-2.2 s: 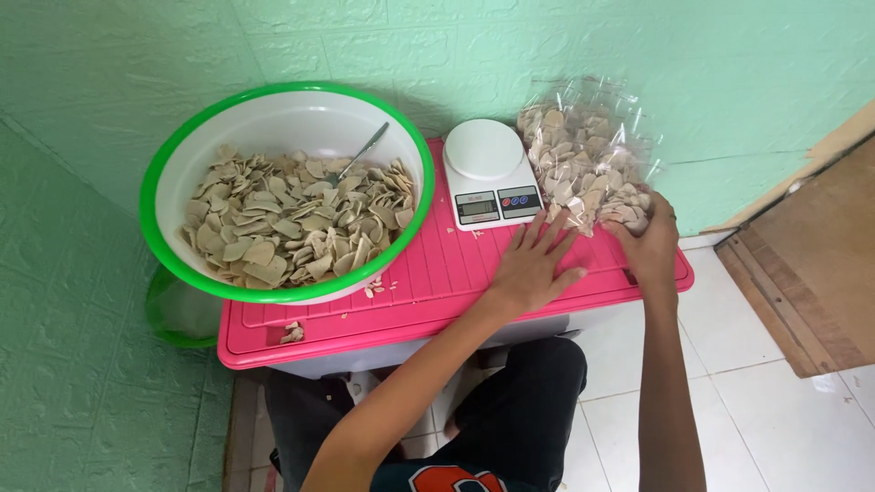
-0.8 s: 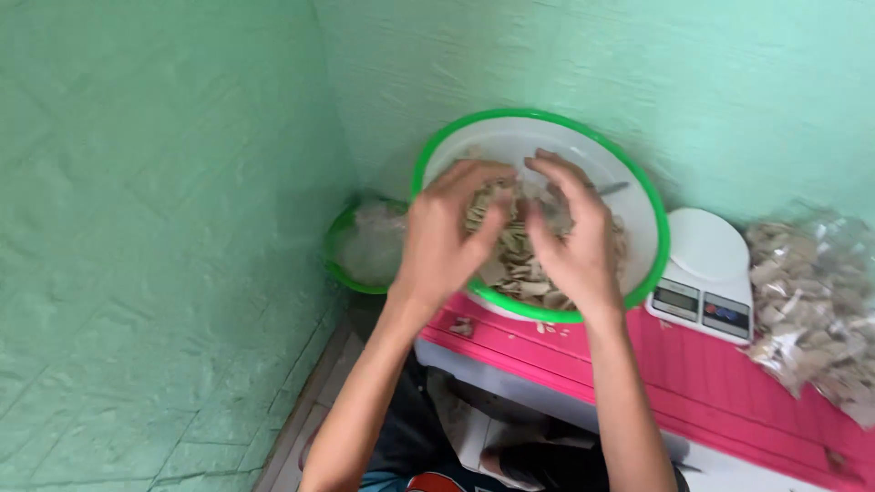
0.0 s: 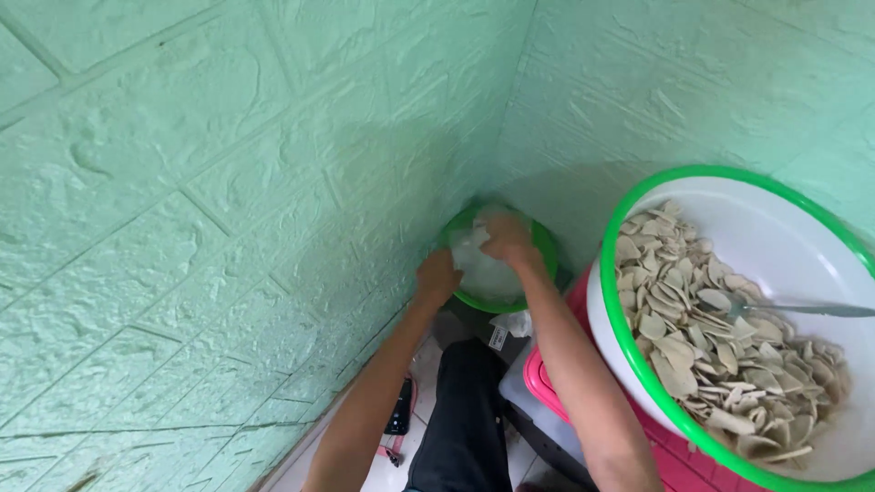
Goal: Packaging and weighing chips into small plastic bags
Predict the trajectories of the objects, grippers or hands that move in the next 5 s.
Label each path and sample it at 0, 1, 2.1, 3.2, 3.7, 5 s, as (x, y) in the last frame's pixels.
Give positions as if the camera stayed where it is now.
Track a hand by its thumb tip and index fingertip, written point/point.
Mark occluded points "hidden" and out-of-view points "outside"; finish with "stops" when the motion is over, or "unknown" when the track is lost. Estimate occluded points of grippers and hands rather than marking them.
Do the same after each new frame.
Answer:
small clear plastic bag: hidden (479, 225) (495, 200) (803, 303) (786, 311) (772, 314)
left hand: (460, 270)/(450, 253) (484, 221)/(488, 223) (456, 169)/(467, 163) (776, 281)/(825, 264) (768, 302)/(806, 301) (756, 304)/(807, 286)
right hand: (476, 244)/(483, 230) (484, 233)/(490, 222) (512, 172)/(508, 176) (870, 283)/outside (811, 289)/(828, 282) (776, 310)/(798, 303)

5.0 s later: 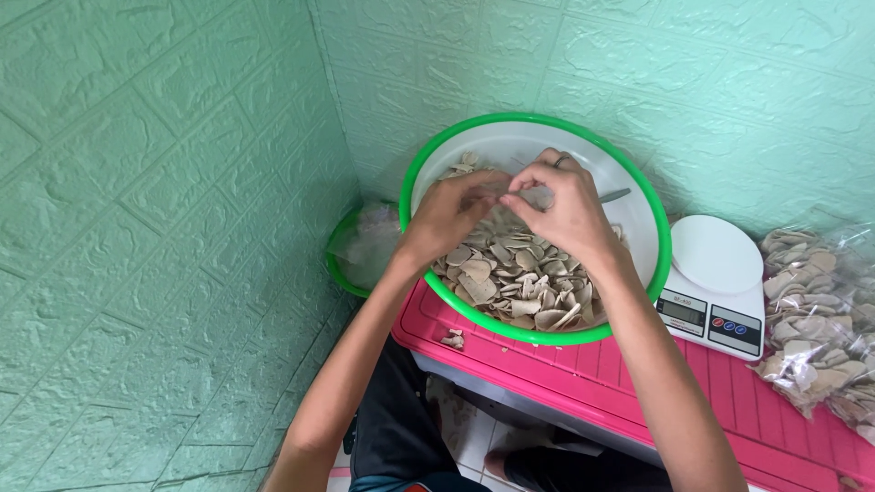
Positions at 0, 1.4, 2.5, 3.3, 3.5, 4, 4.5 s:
metal spoon: (608, 197) (608, 197) (567, 212) (583, 173) (574, 179) (578, 188) (554, 178)
small clear plastic bag: (503, 202) (522, 200) (494, 172) (494, 174) (493, 172) (484, 166) (476, 165)
left hand: (490, 199)/(515, 174) (503, 237)/(534, 168) (496, 205)/(504, 166) (494, 200)/(505, 174) (497, 200)/(506, 172) (491, 190)/(483, 158) (488, 191)/(470, 157)
right hand: (507, 199)/(513, 188) (513, 210)/(485, 208) (582, 224)/(603, 206) (596, 140)/(592, 165) (565, 168)/(565, 195) (575, 175)/(559, 198) (581, 152)/(564, 168)

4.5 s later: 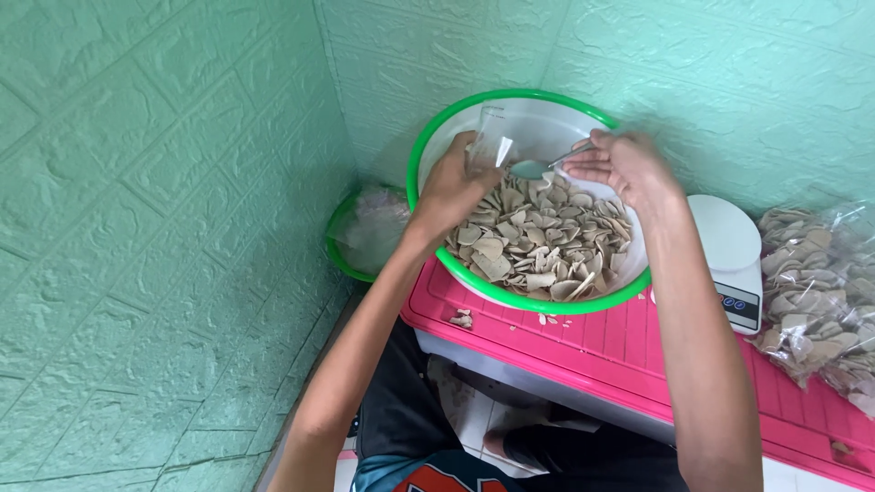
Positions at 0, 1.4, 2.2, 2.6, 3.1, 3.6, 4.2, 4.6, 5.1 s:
metal spoon: (561, 160) (577, 147) (588, 157) (562, 177) (559, 173) (582, 125) (576, 174) (567, 170) (612, 92)
small clear plastic bag: (489, 144) (517, 170) (519, 190) (512, 153) (509, 150) (489, 141) (492, 138) (486, 140) (496, 141)
left hand: (504, 170)/(482, 137) (514, 196)/(522, 163) (514, 229)/(531, 198) (508, 185)/(514, 151) (533, 204)/(523, 133) (509, 187)/(506, 144) (507, 185)/(505, 148) (502, 180)/(498, 152) (510, 194)/(505, 156)
right hand: (591, 132)/(573, 149) (579, 130)/(565, 143) (608, 128)/(583, 150) (527, 153)/(521, 156) (520, 160)/(521, 156) (577, 125)/(554, 126) (568, 168)/(564, 182) (558, 161)/(554, 172) (622, 85)/(607, 85)

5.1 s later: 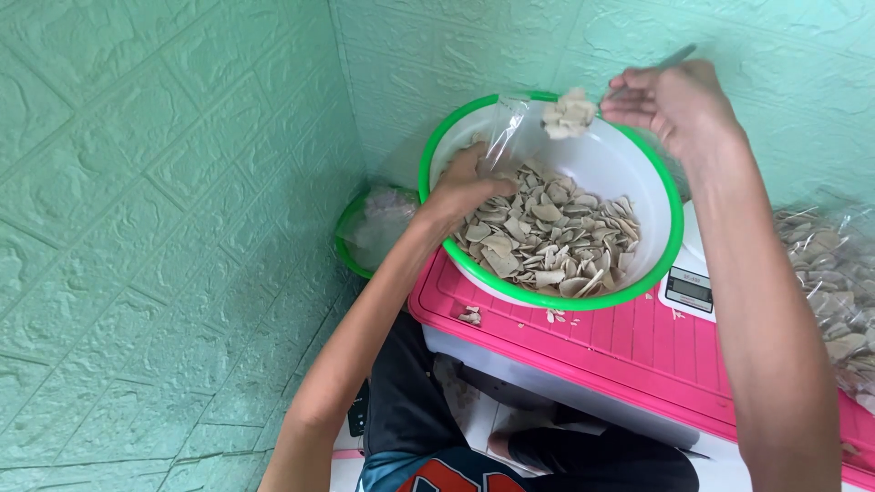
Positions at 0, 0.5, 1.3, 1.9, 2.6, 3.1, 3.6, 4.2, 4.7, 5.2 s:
metal spoon: (618, 90) (613, 58) (576, 179) (607, 107) (614, 74) (571, 173) (569, 177) (610, 105) (605, 47) (577, 157)
right hand: (628, 83)/(613, 83) (624, 36)/(609, 40) (565, 170)/(561, 183) (610, 100)/(598, 105) (623, 56)/(605, 63) (564, 161)/(558, 177) (560, 167)/(559, 182) (613, 95)/(602, 106) (611, 20)/(592, 39) (566, 148)/(566, 161)

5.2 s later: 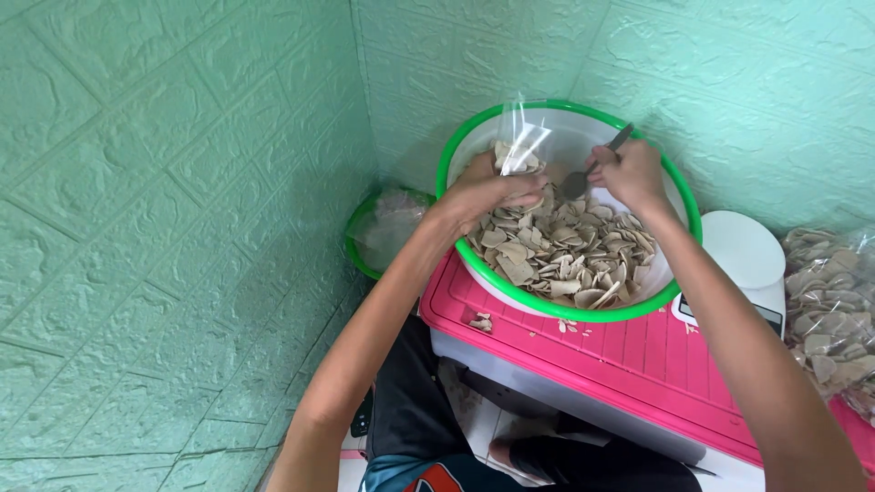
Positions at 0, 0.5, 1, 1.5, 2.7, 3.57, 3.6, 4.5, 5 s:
metal spoon: (596, 163) (583, 182) (593, 167) (626, 77) (598, 172) (603, 179) (605, 179) (625, 105) (631, 183)
small clear plastic bag: (521, 145) (517, 144) (505, 139) (532, 151) (523, 150) (522, 150) (522, 150) (531, 170) (539, 165)
left hand: (552, 184)/(539, 159) (546, 169)/(535, 151) (532, 175)/(525, 155) (543, 201)/(551, 174) (548, 179)/(539, 160) (543, 190)/(533, 155) (543, 190)/(533, 155) (533, 214)/(539, 173) (559, 187)/(547, 170)
right hand: (586, 153)/(585, 166) (579, 167)/(568, 188) (596, 150)/(585, 166) (630, 52)/(611, 73) (598, 158)/(588, 169) (601, 162)/(589, 183) (606, 160)/(592, 182) (631, 86)/(606, 101) (642, 162)/(652, 151)

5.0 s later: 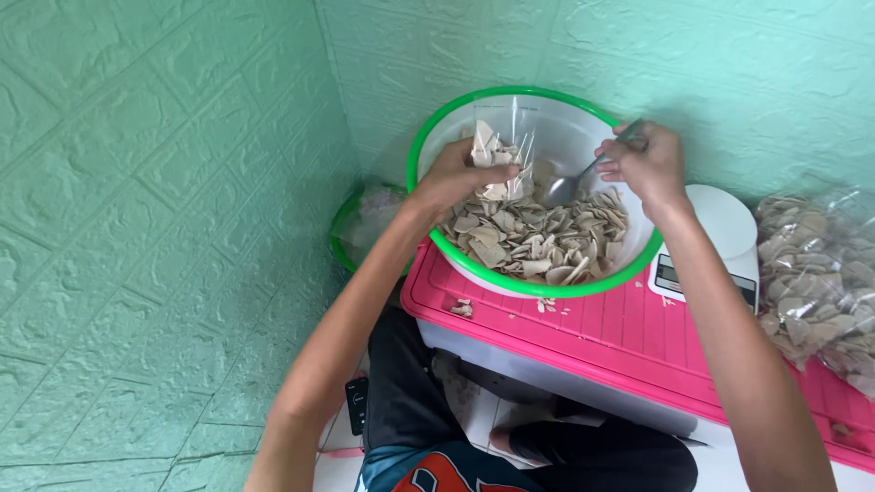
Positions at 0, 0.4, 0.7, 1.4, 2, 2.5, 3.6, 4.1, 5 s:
metal spoon: (596, 163) (632, 192) stops
small clear plastic bag: (503, 150) (579, 151) (706, 161) (737, 222) (731, 227) (733, 227) (740, 227) (851, 230) outside
left hand: (521, 169)/(511, 154) (594, 165)/(588, 152) (714, 175)/(708, 151) (739, 217)/(723, 208) (741, 200)/(722, 173) (740, 202)/(722, 177) (721, 231)/(710, 197) (828, 241)/(816, 218) (863, 387)/(874, 348)
right hand: (604, 142)/(614, 131) (664, 135)/(667, 129) (705, 181)/(710, 166) (747, 223)/(763, 219) (778, 204)/(792, 204) (782, 198)/(813, 194) (753, 221)/(768, 217) outside outside

